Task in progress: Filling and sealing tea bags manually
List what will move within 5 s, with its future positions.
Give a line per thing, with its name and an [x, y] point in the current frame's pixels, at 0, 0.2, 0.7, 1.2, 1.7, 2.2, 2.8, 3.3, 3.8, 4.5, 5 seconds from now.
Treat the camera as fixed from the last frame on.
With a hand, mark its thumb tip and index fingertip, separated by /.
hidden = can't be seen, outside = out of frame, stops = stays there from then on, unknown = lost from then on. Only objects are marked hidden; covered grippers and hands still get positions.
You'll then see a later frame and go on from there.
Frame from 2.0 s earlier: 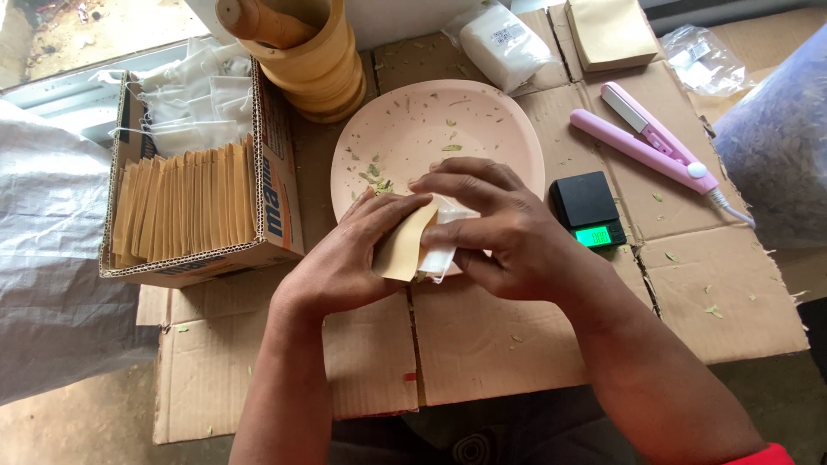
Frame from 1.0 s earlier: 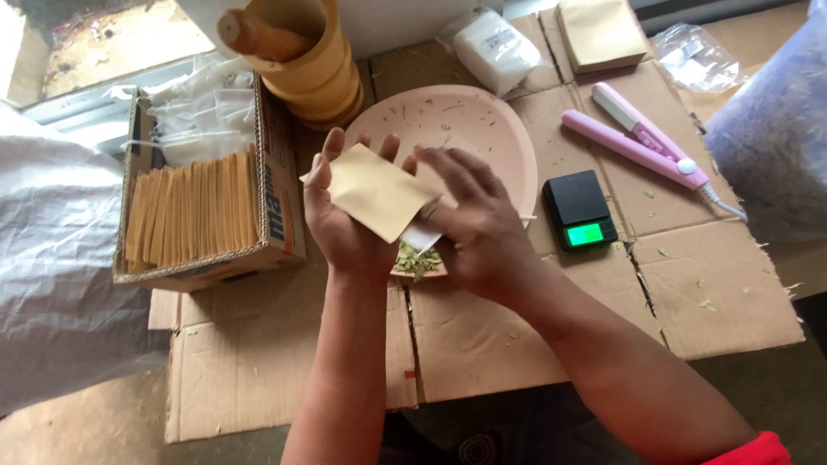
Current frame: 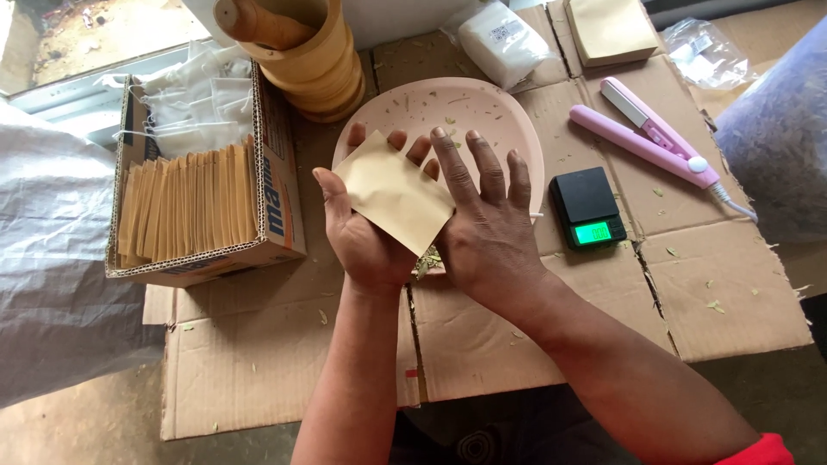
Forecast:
brown kraft paper pouch: [392, 192] [385, 195] [389, 194] [365, 189] [365, 187] [376, 190] [385, 197] [384, 203] [389, 205] [391, 208] [381, 204]
left hand: [317, 172]/[360, 127] [304, 175]/[358, 128] [311, 178]/[360, 132] [282, 185]/[330, 146] [283, 195]/[325, 147] [292, 186]/[343, 142] [299, 174]/[352, 137] [294, 182]/[342, 157] [301, 179]/[341, 142] [307, 177]/[347, 145] [297, 185]/[334, 148]
right hand: [440, 223]/[418, 178] [424, 235]/[404, 178] [444, 226]/[420, 166] [422, 224]/[402, 204] [405, 230]/[391, 207] [408, 251]/[396, 212] [418, 256]/[415, 236] [426, 262]/[432, 255] [414, 268]/[436, 255] [411, 263]/[427, 247] [417, 255]/[425, 244]

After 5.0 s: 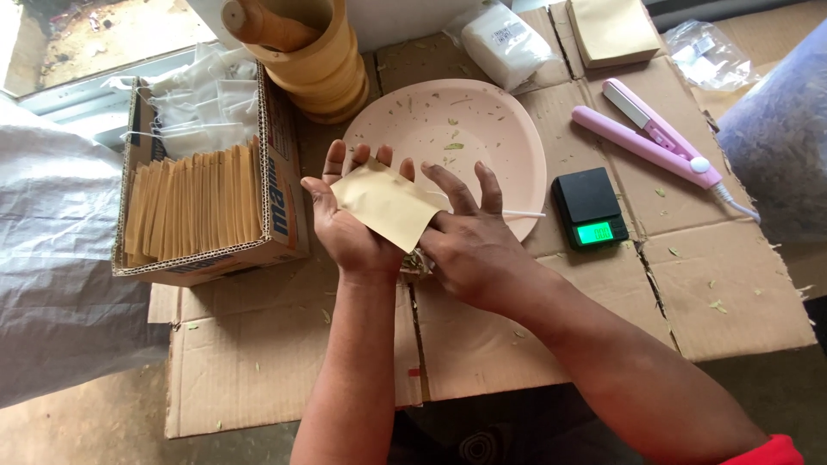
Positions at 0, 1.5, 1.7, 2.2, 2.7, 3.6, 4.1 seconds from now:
brown kraft paper pouch: [385, 204] [373, 199] [375, 200] [371, 198] [370, 198] [369, 198] [374, 183]
left hand: [302, 185]/[339, 148] [286, 188]/[322, 148] [287, 189]/[325, 150] [283, 193]/[319, 152] [283, 194]/[317, 151] [282, 194]/[315, 151] [288, 196]/[310, 148]
right hand: [420, 255]/[429, 243] [415, 222]/[417, 224] [422, 207]/[425, 208] [428, 221]/[412, 232] [426, 220]/[402, 219] [424, 225]/[404, 220] [420, 208]/[418, 193]

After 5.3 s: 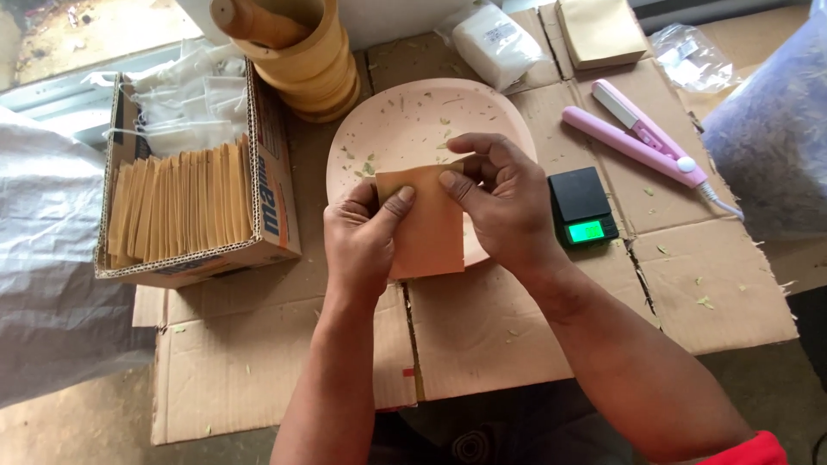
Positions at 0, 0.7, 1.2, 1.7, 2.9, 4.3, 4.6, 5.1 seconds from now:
brown kraft paper pouch: [423, 221] [419, 224] [417, 223] [427, 227] [458, 242] stops
pink heat sealing iron: [641, 138] [641, 138] [636, 131] [620, 121] [514, 218] [512, 216] [512, 216] [505, 208]
left hand: [414, 184]/[409, 184] [399, 186]/[405, 195] [395, 188]/[403, 195] [410, 194]/[413, 207] [440, 223]/[422, 181] [443, 225]/[426, 186] [443, 226]/[427, 186] [439, 220]/[423, 182]
right hand: [446, 174]/[455, 144] [448, 171]/[461, 148] [604, 141]/[643, 89] [620, 151]/[631, 101] [525, 244]/[520, 189] [522, 244]/[517, 189] [522, 243]/[518, 190] [519, 228]/[512, 184]

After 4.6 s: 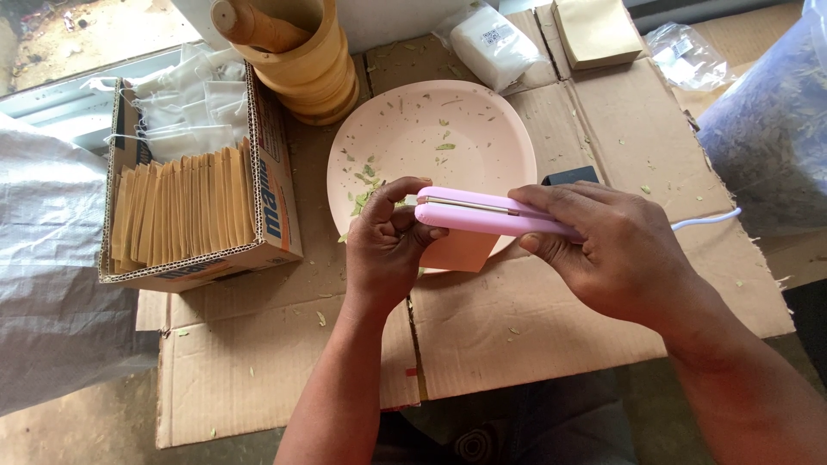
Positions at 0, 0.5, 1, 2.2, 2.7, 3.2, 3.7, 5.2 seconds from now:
brown kraft paper pouch: [457, 244] [456, 238] [436, 232] [436, 236] stops
pink heat sealing iron: [510, 216] [504, 208] [482, 201] [482, 204] stops
left hand: [443, 226]/[426, 187] [439, 220]/[422, 183] [419, 214]/[408, 183] [421, 217]/[406, 191] [422, 219]/[409, 193] stops
right hand: [520, 242]/[516, 190] [518, 227]/[510, 185] [492, 215]/[484, 180] [494, 224]/[487, 183] stops

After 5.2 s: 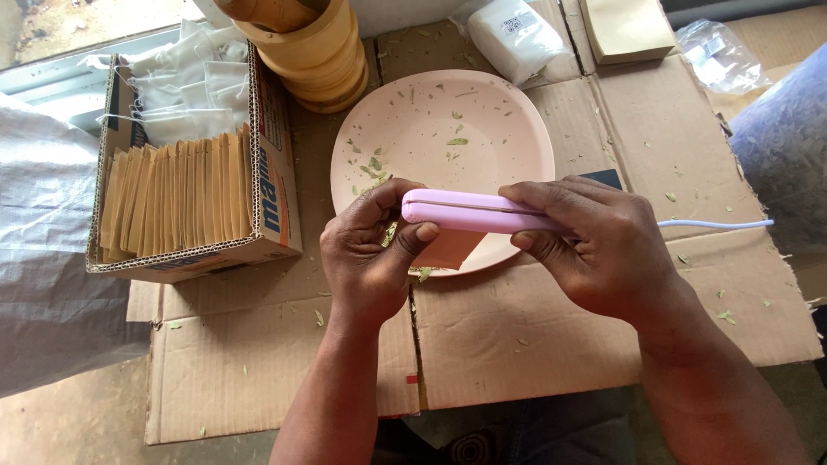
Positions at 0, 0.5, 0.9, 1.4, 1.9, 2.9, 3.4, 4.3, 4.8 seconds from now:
brown kraft paper pouch: [451, 242] [450, 242] [450, 242] [447, 240] [446, 242] [443, 230] [447, 204] stops
pink heat sealing iron: [501, 214] [501, 214] [500, 213] [495, 210] [485, 205] [473, 196] [499, 173] stops
left hand: [435, 224]/[421, 194] [435, 222]/[421, 193] [435, 224]/[419, 193] [431, 219]/[417, 190] [434, 216]/[423, 188] [433, 212]/[417, 175] [429, 210]/[422, 192] [432, 210]/[429, 200] [431, 210]/[428, 200]
right hand: [512, 233]/[508, 190] [512, 232]/[510, 188] [510, 233]/[507, 190] [491, 223]/[489, 183] [458, 221]/[457, 184] [452, 207]/[454, 173] [480, 186]/[481, 149] stops

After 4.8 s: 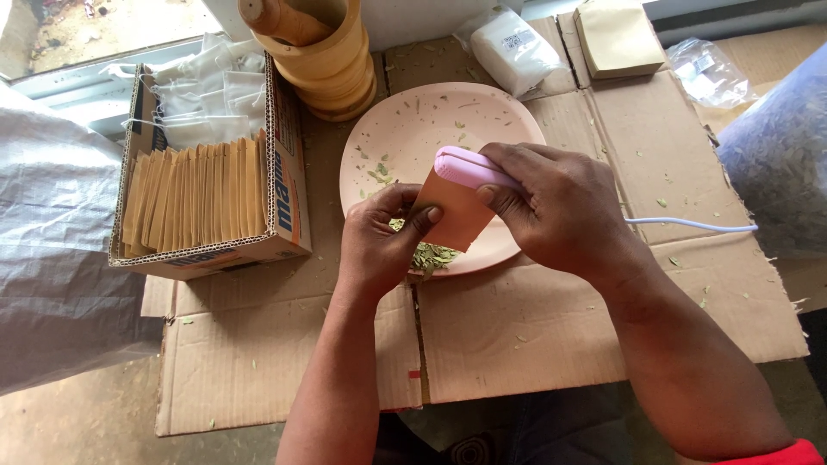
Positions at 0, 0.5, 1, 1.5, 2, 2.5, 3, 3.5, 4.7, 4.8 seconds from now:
brown kraft paper pouch: [452, 209] [453, 209] [452, 210] [453, 210] [451, 211] [451, 210] [450, 210] [437, 188] [389, 166] [385, 162]
pink heat sealing iron: [499, 177] [499, 177] [498, 178] [499, 177] [497, 178] [497, 179] [496, 178] [524, 141] [669, 170] [669, 170]
left hand: [437, 211]/[434, 201] [438, 210]/[435, 201] [438, 211]/[435, 202] [439, 210]/[437, 202] [440, 211]/[437, 202] [438, 205]/[437, 200] [435, 200]/[437, 198] [419, 186]/[421, 183] [375, 176]/[370, 174] [370, 175]/[366, 171]
right hand: [484, 190]/[484, 153] [484, 187]/[485, 154] [483, 190]/[484, 154] [483, 188]/[483, 153] [482, 189]/[482, 159] [481, 190]/[480, 159] [480, 191]/[481, 158] [506, 167]/[516, 114] [442, 170]/[429, 129] [422, 167]/[412, 142]

